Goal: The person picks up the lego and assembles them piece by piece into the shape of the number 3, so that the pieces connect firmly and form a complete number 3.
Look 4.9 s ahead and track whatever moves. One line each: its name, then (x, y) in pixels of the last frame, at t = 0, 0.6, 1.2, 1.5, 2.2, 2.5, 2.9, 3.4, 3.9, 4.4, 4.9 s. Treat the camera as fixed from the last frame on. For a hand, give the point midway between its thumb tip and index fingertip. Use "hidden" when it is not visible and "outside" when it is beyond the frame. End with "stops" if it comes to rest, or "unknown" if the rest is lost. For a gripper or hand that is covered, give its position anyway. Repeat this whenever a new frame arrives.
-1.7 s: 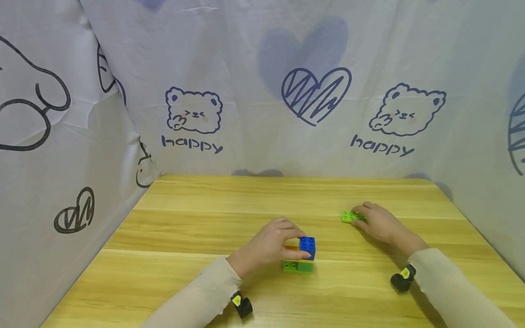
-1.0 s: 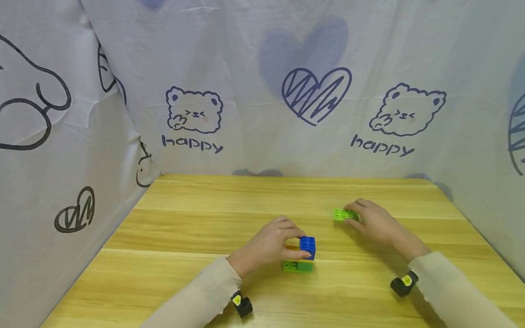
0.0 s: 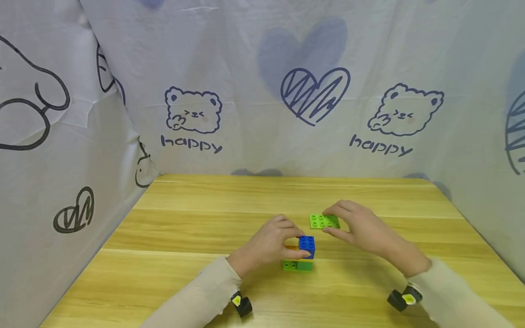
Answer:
lime green flat lego plate: (324, 221) (314, 232) (307, 238) (304, 238) stops
left hand: (303, 242) (300, 244) (302, 242) (301, 242) (303, 241) (302, 243) (303, 241) (302, 240) (299, 235) (296, 237) (289, 238)
right hand: (318, 221) (310, 231) (303, 236) (301, 236) (299, 237) (298, 239) (300, 236) (301, 238) (301, 238) (300, 238) (305, 236)

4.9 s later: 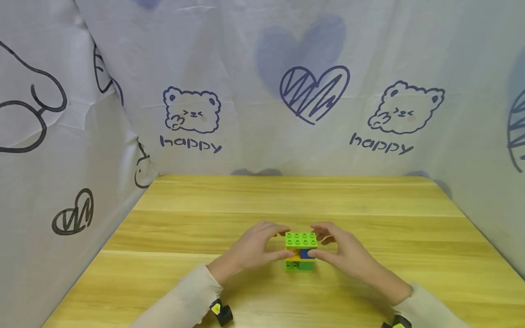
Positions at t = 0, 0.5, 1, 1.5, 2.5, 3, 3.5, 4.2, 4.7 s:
lime green flat lego plate: (301, 240) (301, 239) (301, 240) (301, 241) (302, 235) (305, 229) (304, 222) stops
blue, yellow and green lego stack: (301, 260) (302, 259) (302, 259) (302, 260) (304, 262) (306, 256) (309, 251) stops
left hand: (289, 238) (289, 249) (287, 252) (286, 254) (289, 253) (291, 246) (293, 244) (291, 240) (292, 239)
right hand: (305, 236) (306, 239) (305, 242) (304, 244) (310, 236) (312, 230) (311, 222) (307, 222) (304, 225)

